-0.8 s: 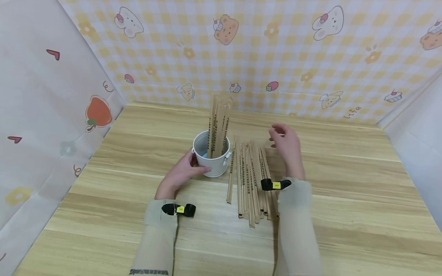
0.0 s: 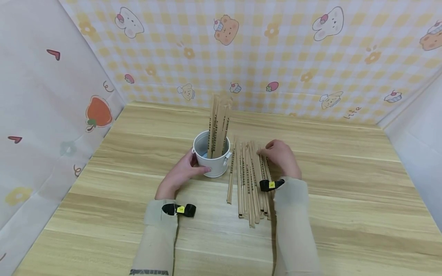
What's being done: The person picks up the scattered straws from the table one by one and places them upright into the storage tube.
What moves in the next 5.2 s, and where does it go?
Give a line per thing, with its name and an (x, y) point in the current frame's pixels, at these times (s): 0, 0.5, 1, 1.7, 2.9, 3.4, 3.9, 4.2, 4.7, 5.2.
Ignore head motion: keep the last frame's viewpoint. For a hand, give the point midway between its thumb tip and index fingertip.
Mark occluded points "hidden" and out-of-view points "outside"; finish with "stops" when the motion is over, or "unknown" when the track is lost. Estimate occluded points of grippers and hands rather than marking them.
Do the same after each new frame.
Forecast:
paper-wrapped straw: (266, 176) (265, 176) (272, 170) (274, 155) (274, 116) (244, 127) (232, 131) (229, 131) stops
right hand: (260, 151) (259, 153) (266, 144) (274, 123) (285, 104) (251, 111) (233, 122) (231, 125) (229, 129) (251, 125)

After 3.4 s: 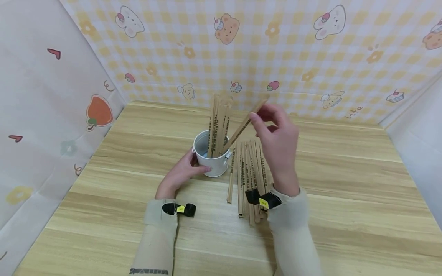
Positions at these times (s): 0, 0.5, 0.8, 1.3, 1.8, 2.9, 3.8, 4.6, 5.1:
paper-wrapped straw: (244, 126) (232, 131) (229, 131) stops
paper-wrapped straw: hidden hidden hidden hidden hidden (265, 176) (269, 171) (278, 133) (284, 118)
right hand: (251, 110) (233, 122) (232, 124) (229, 128) (251, 125) (261, 145) (263, 151) (284, 112) (299, 104)

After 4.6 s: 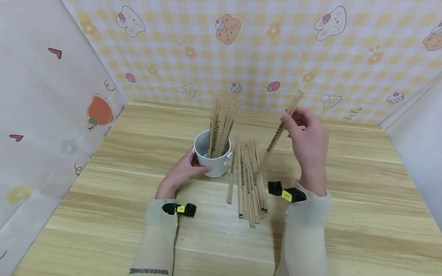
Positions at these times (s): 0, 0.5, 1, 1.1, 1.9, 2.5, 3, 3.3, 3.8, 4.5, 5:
paper-wrapped straw: (279, 133) (285, 119) (259, 120) (254, 121) (230, 131) stops
paper-wrapped straw: hidden hidden hidden hidden hidden hidden (261, 175) (258, 174) (261, 170) (273, 153) (296, 116)
right hand: (284, 112) (300, 104) (264, 108) (259, 109) (230, 126) (253, 129) (260, 151) (254, 157) (256, 156) (276, 125) (297, 110)

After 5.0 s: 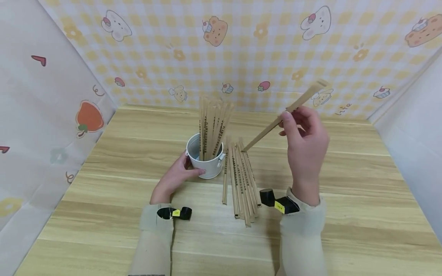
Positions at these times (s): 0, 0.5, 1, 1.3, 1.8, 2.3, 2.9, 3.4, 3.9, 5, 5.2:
paper-wrapped straw: (284, 117) (269, 117) (236, 128) (224, 132) (222, 133) stops
paper-wrapped straw: hidden hidden hidden hidden hidden hidden (249, 171) (247, 171) (250, 170) (270, 122) (272, 117)
right hand: (284, 111) (269, 112) (236, 122) (224, 131) (222, 135) (239, 131) (244, 142) (240, 154) (244, 152) (277, 110) (280, 110)

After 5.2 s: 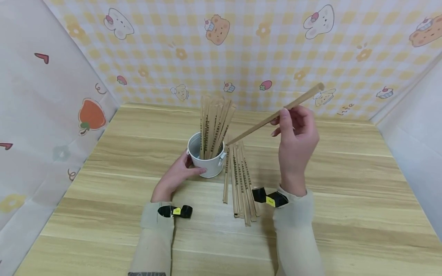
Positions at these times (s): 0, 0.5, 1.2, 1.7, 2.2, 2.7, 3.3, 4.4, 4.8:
paper-wrapped straw: (274, 117) (245, 123) (228, 133) stops
paper-wrapped straw: hidden hidden hidden hidden hidden (248, 174) (247, 175) (257, 150) (268, 125)
right hand: (282, 109) (250, 116) (229, 128) (225, 133) (239, 134) (243, 143) (241, 153) (261, 121) (284, 110)

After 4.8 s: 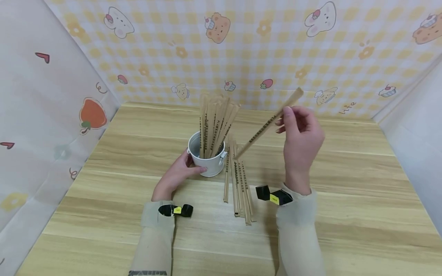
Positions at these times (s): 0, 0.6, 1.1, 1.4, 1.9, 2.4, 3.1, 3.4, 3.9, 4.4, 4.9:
paper-wrapped straw: (268, 124) (260, 121) (239, 128) (231, 131) (225, 133) stops
paper-wrapped straw: hidden hidden hidden hidden hidden hidden (242, 184) (242, 185) (245, 193) (246, 192) (248, 176)
right hand: (284, 109) (278, 110) (251, 117) (240, 121) (230, 126) (229, 131) (232, 146) (234, 151) (235, 160) (241, 156) (248, 135)

